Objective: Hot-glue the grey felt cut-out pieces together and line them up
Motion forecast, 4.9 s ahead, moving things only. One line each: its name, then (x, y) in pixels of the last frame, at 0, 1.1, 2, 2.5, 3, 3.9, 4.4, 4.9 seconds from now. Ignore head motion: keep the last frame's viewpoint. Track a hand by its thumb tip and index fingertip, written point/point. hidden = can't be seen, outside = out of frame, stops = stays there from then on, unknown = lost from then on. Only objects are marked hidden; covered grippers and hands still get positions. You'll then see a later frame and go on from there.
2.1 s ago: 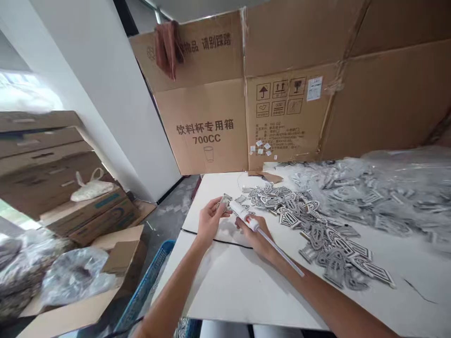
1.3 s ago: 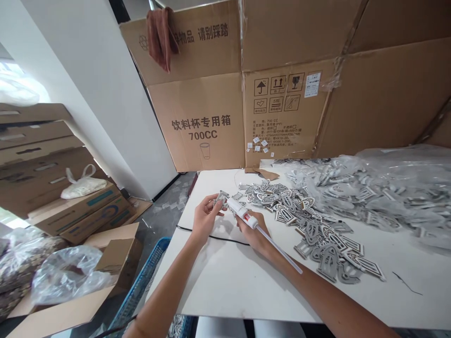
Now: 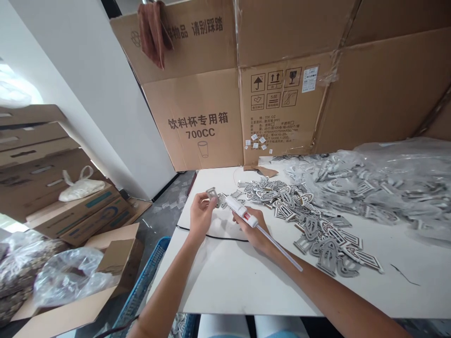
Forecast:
white hot glue gun: (242, 210) (236, 215) (236, 217) (238, 213) (261, 201) (256, 204) (255, 204) (252, 206)
grey felt cut-out: (211, 193) (216, 198) (216, 198) (216, 199) (235, 210) stops
grey felt cut-out: hidden hidden hidden hidden (214, 201) (208, 198) (176, 199) hidden
left hand: (216, 197)/(211, 196) (220, 199)/(213, 199) (219, 199)/(211, 202) (218, 200)/(205, 204) (236, 215)/(233, 204) (213, 198)/(211, 194) (176, 202)/(175, 196) (178, 205)/(176, 209)
right hand: (235, 212)/(236, 222) (236, 220)/(237, 226) (239, 220)/(241, 228) (238, 219)/(240, 229) (252, 201)/(249, 208) (249, 203)/(247, 211) (248, 204)/(246, 211) (246, 207)/(244, 214)

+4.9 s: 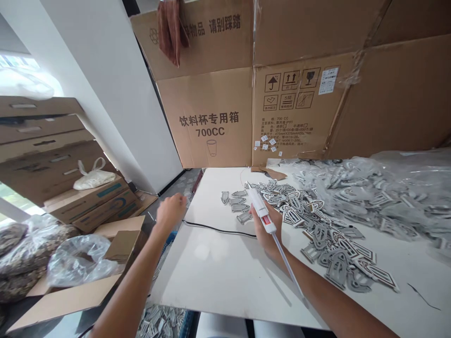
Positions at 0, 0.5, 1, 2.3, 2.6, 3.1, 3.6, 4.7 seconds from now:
white hot glue gun: (261, 208) (261, 204) (251, 214) (266, 200) (267, 200) (267, 201) hidden (263, 203)
grey felt cut-out: (225, 197) (230, 186) hidden (227, 189) (227, 189) (227, 189) (227, 189) hidden
left hand: (185, 201)/(183, 205) (228, 187)/(231, 186) (233, 187)/(238, 183) (229, 230)/(227, 224) (230, 231)/(227, 227) (228, 217)/(225, 220) (233, 206)/(231, 206) (240, 206)/(239, 207)
right hand: (254, 209)/(252, 215) (256, 205)/(253, 212) (249, 215)/(251, 222) (255, 200)/(253, 201) stops

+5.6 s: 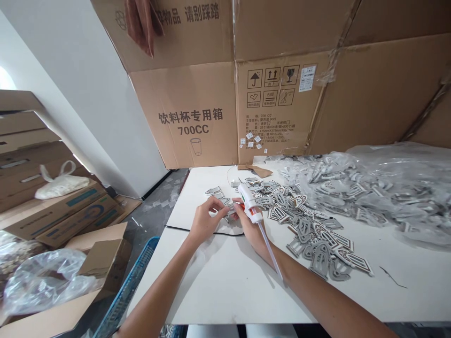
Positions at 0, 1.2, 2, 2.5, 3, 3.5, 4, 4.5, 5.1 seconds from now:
white hot glue gun: (249, 203) (235, 209) (237, 209) (239, 208) (237, 209) (231, 214) stops
grey felt cut-out: (230, 206) (214, 197) (214, 194) (205, 193) (206, 196) (210, 196) stops
left hand: (229, 207)/(225, 209) (219, 197)/(217, 195) (217, 197)/(214, 195) (209, 196)/(205, 194) (213, 197)/(208, 194) (214, 196)/(209, 195) (216, 196)/(211, 195) stops
right hand: (235, 203)/(233, 199) (227, 209)/(228, 220) (228, 208)/(231, 219) (229, 209)/(233, 216) (231, 210)/(235, 219) (227, 217)/(229, 225) (231, 219)/(233, 227) (232, 219)/(235, 227) (231, 220)/(230, 225)

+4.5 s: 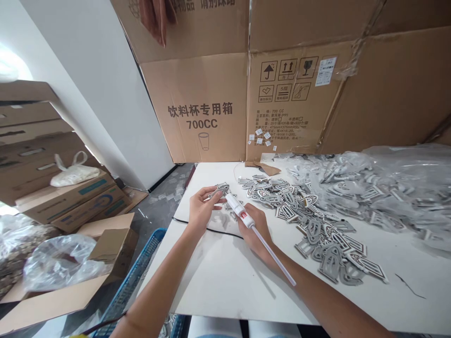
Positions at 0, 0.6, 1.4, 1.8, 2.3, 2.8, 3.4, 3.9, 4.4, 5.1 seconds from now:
white hot glue gun: (240, 210) (238, 212) (254, 213) (259, 205) (258, 203) (266, 201) (260, 202) stops
grey felt cut-out: (221, 190) (219, 191) (233, 203) (244, 219) (244, 219) (246, 218) (235, 196) (230, 197) (230, 197) (226, 195)
grey felt cut-out: hidden hidden hidden hidden (198, 202) (191, 202) (191, 202) (180, 195) hidden hidden
left hand: (225, 191)/(218, 189) (224, 193)/(220, 191) (241, 205)/(238, 201) (241, 218)/(244, 193) (240, 204)/(227, 191) (249, 229)/(243, 215) (241, 202)/(231, 203) (191, 193)/(184, 194) (180, 195)/(177, 197) (237, 200)/(233, 193)
right hand: (239, 214)/(242, 223) (238, 215)/(237, 220) (249, 208)/(245, 212) (253, 202)/(249, 206) (252, 201)/(250, 205) (257, 198)/(254, 201) (252, 199)/(252, 206) (252, 199)/(251, 206) stops

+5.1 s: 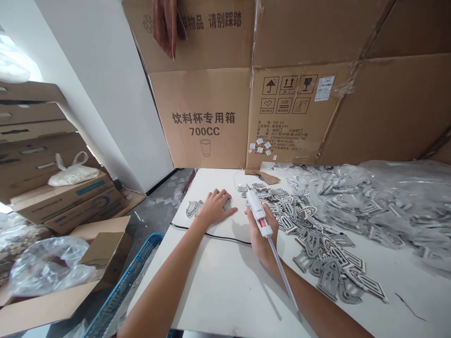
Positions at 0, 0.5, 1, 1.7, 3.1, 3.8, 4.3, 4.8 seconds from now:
white hot glue gun: (258, 212) (256, 214) (234, 248) (261, 208) hidden (261, 208) (252, 211) (256, 209)
grey felt cut-out: (199, 207) (189, 213) stops
grey felt cut-out: hidden hidden hidden (239, 209) (242, 203) (236, 202) (225, 196) (226, 195)
left hand: (237, 208)/(233, 200) (229, 206)/(221, 198) (266, 219)/(270, 203) (231, 206)/(240, 204) (241, 204)/(238, 205) (239, 203)/(238, 201) (229, 194)/(226, 199) (231, 196)/(229, 198)
right hand: (249, 209)/(249, 214) (248, 211)/(246, 216) (237, 230)/(229, 235) (251, 204)/(251, 218) unknown

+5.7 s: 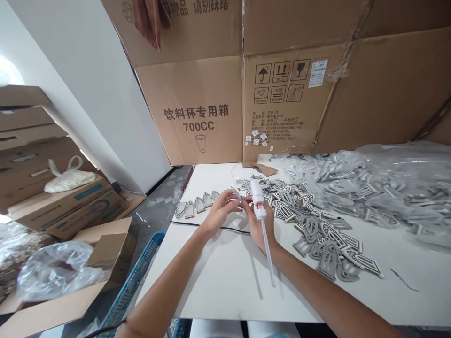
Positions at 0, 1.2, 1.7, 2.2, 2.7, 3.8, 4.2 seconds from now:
grey felt cut-out: (237, 194) (244, 189) (245, 189) (244, 190) (241, 191) (235, 195) (236, 194)
left hand: (240, 198)/(242, 192) (235, 203)/(238, 191) (230, 203)/(238, 193) (238, 200)/(238, 196) (241, 201)/(234, 198) (233, 199)/(236, 195) (232, 200)/(238, 193)

